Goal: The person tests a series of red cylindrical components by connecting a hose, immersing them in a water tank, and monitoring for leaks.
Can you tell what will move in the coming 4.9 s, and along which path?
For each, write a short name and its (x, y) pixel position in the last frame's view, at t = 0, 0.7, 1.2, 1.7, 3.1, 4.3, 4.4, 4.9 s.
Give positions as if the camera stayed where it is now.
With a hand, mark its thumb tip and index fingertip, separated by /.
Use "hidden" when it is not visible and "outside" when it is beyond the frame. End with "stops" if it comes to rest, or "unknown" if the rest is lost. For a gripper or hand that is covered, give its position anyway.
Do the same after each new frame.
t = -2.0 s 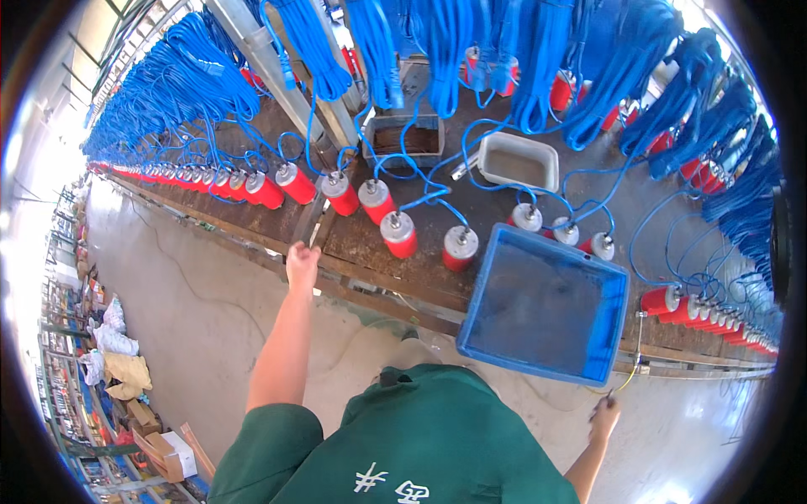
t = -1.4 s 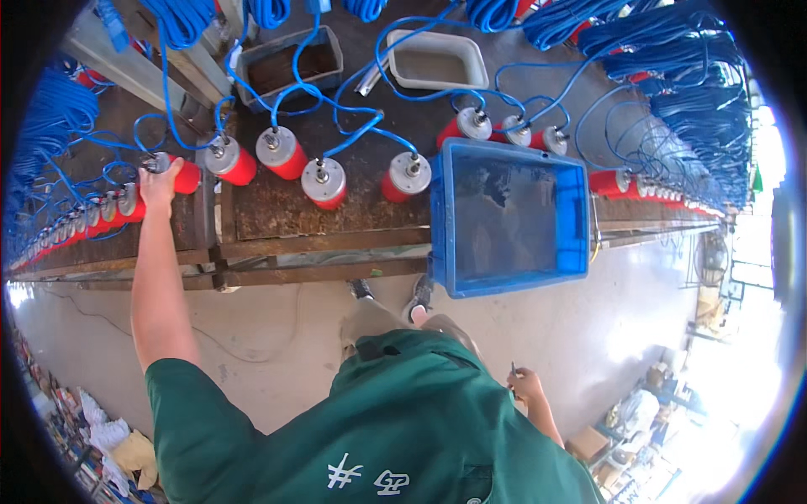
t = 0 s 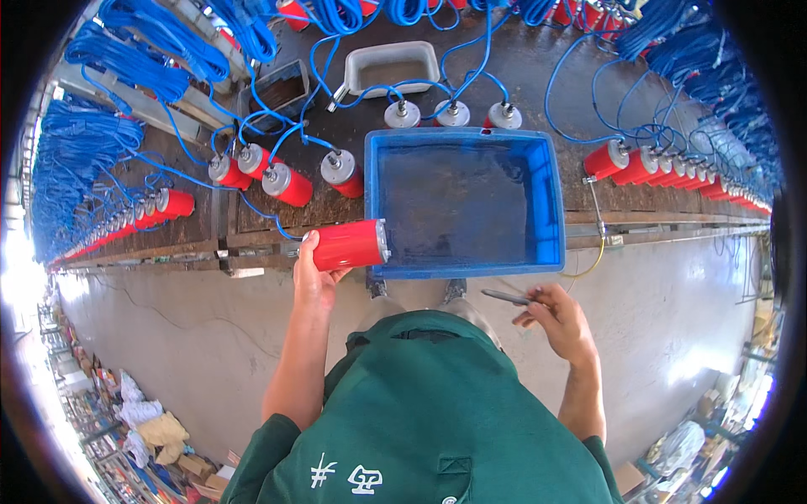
red cylindrical pump motor with blue cord: (347, 246) (351, 241) (352, 238) (368, 237) (356, 238) stops
metal T-handle test fitting: (509, 297) (414, 230) (422, 230) (434, 230) (421, 229) stops
left hand: (312, 228)/(330, 227) (314, 220)/(341, 221) (318, 219)/(339, 218) (336, 221)/(351, 219) (322, 220)/(343, 218) stops
right hand: (533, 301)/(530, 286) (431, 234)/(431, 217) (442, 226)/(436, 230) (460, 207)/(442, 210) (441, 217)/(435, 221) (438, 211)/(440, 236) (438, 217)/(443, 230) (439, 205)/(432, 216)

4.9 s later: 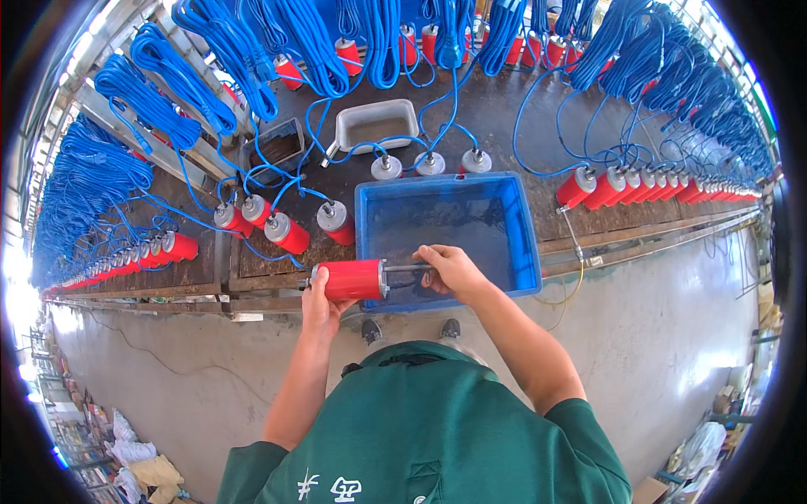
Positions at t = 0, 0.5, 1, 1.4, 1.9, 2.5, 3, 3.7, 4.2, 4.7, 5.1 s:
red cylindrical pump motor with blue cord: (351, 280) (346, 278) (350, 275) (344, 278) (353, 276) (353, 276) (355, 276) (424, 252) (413, 257) (416, 263) (416, 263)
metal T-handle test fitting: (411, 267) (409, 262) (415, 259) (407, 261) (415, 259) (413, 255) (413, 255) (478, 247) (463, 255) (466, 279) (466, 279)
yellow air hose with metal nozzle: (575, 242) (575, 242) (571, 232) (562, 237) (539, 266) (455, 267) (451, 267) (593, 279) (600, 248) (580, 232) (581, 236)
left hand: (322, 264)/(337, 263) (313, 261)/(328, 261) (312, 262)/(324, 260) (306, 264)/(320, 263) (316, 261)/(328, 261) (320, 262)/(333, 261) (325, 263)/(338, 264) (408, 239)/(397, 237) (393, 254)/(390, 254) (397, 276)/(391, 263) (407, 288)/(403, 280)
right hand: (422, 245)/(417, 257) (420, 275)/(425, 252) (557, 226)/(559, 223) (561, 232)/(566, 228) (531, 245)/(526, 244) (451, 240)/(439, 242) (450, 238)/(440, 243) (583, 256)/(583, 267) (587, 245)/(587, 253) (578, 241)/(582, 228) (568, 250)/(574, 231)

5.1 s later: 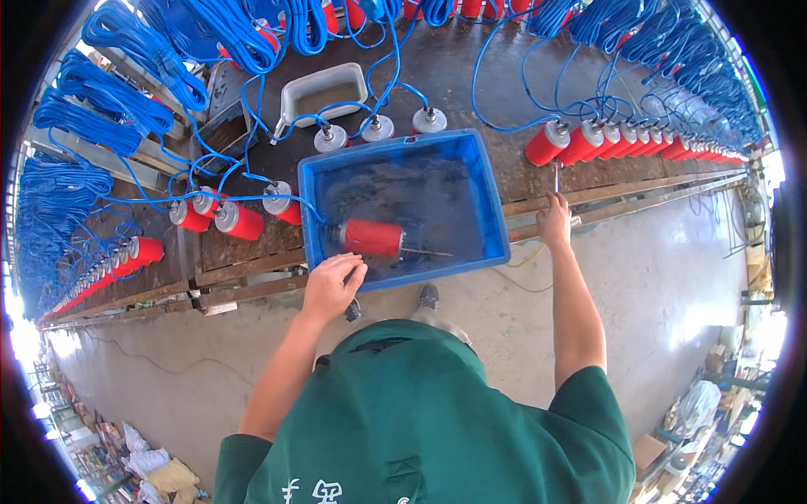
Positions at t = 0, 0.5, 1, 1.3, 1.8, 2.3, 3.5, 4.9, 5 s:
red cylindrical pump motor with blue cord: (372, 238) (372, 238) (372, 238) (372, 238) (372, 238) (372, 238) (372, 238) (358, 230) (348, 229)
metal T-handle test fitting: (427, 252) (427, 252) (427, 252) (427, 252) (427, 252) (427, 252) (427, 252) (413, 237) (405, 234)
right hand: (544, 209)/(549, 189) (515, 210)/(514, 206) (501, 209)/(505, 198) (502, 209)/(507, 198) (502, 210)/(506, 199) (502, 209)/(506, 198) (500, 209)/(504, 198) (490, 209)/(502, 193) (492, 208)/(501, 192)

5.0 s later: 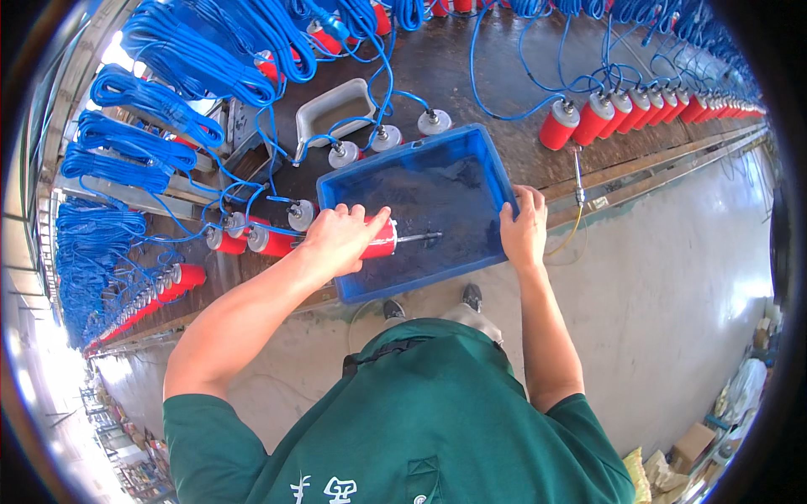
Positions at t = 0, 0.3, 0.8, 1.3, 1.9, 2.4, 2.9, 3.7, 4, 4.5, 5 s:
red cylindrical pump motor with blue cord: (368, 238) (344, 252) (328, 265) (334, 264) stops
metal T-handle test fitting: (420, 237) (401, 245) (375, 256) (390, 250) (382, 254) (387, 256) (384, 258) (373, 261) (375, 263) (369, 253) (379, 251)
left hand: (351, 257)/(383, 205) (339, 273)/(359, 217) (334, 283)/(343, 233) (339, 281)/(346, 228) (341, 283)/(348, 230) (341, 283)/(349, 231) (343, 284)/(350, 231) (345, 283)/(351, 231) (345, 284)/(352, 231) (344, 286)/(350, 233) (315, 271)/(318, 253)
right hand: (509, 200)/(517, 183) (436, 220)/(438, 206) (393, 260)/(387, 240) (412, 248)/(415, 232) (399, 258)/(388, 238) (397, 259)/(399, 246) (395, 258)/(395, 247) (374, 265)/(392, 255) (385, 264)/(389, 249) (354, 277)/(362, 237) (364, 273)/(366, 237)

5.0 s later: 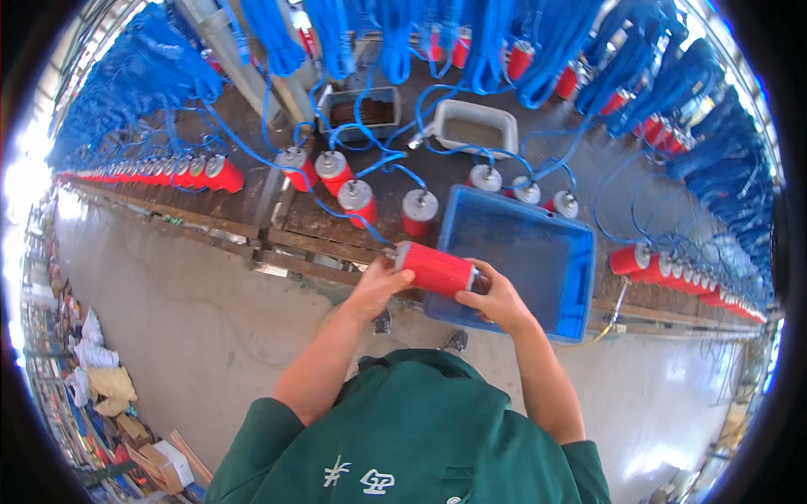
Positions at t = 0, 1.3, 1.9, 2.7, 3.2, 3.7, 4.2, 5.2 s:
red cylindrical pump motor with blue cord: (436, 271) (254, 178) stops
red cylindrical pump motor with blue cord: (296, 169) (296, 169) (296, 169) (310, 235) (410, 268) (418, 266) (417, 266) (424, 269)
metal T-handle test fitting: (482, 283) (527, 326) (526, 319) (515, 319) (518, 308) (490, 285) (482, 276) (489, 279)
left hand: (410, 265)/(407, 245) (264, 166)/(241, 161) (270, 179)/(246, 165) (303, 226)/(291, 223) (387, 246)/(392, 249) (391, 239)/(404, 247) (393, 241)/(403, 246) (403, 245)/(410, 248)
right hand: (459, 294)/(466, 260) (512, 317)/(521, 307) (515, 317)/(518, 309) (514, 326)/(516, 315) (520, 315)/(521, 305) (504, 297)/(500, 280) (500, 278)/(489, 267) (504, 278)/(496, 280)

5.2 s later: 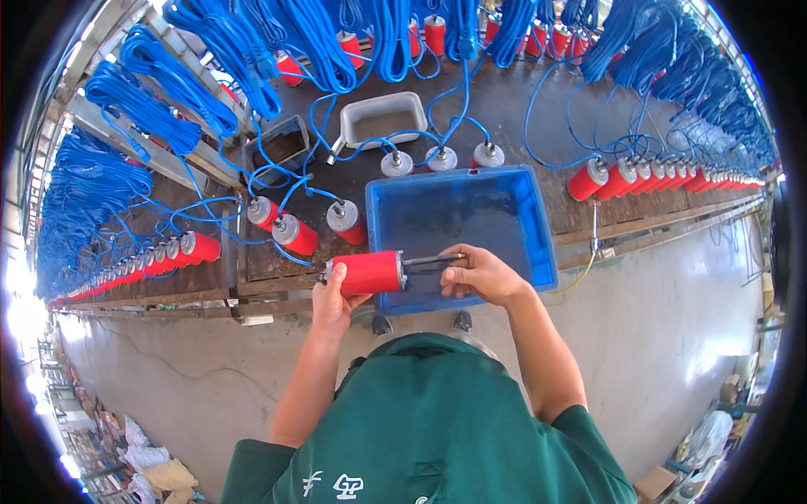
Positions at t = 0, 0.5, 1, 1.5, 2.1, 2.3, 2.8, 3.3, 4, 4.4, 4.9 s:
red cylindrical pump motor with blue cord: (367, 273) (379, 273) (376, 274) (367, 273) (358, 271) (360, 267) (355, 265) (352, 263) (350, 267) stops
metal T-handle test fitting: (432, 260) (435, 261) (437, 260) (429, 256) (426, 257) (424, 255) (415, 258) (415, 253) (419, 256) (404, 251) (405, 255)
left hand: (340, 258)/(353, 258) (348, 261)/(359, 259) (346, 261)/(359, 259) (341, 261)/(354, 259) (331, 258)/(342, 255) (332, 256)/(343, 253) (329, 252)/(339, 250) (324, 251)/(338, 249) (326, 254)/(335, 249) (319, 257)/(330, 252) (320, 260)/(330, 254)
right hand: (445, 253)/(443, 257) (452, 249)/(450, 246) (449, 237)/(453, 258) (442, 252)/(443, 243) (436, 266)/(440, 240) (437, 241)/(432, 242) (435, 235)/(431, 246) (428, 242)/(427, 238) (436, 231)/(433, 257) (487, 217)/(488, 221) (583, 236)/(591, 232)

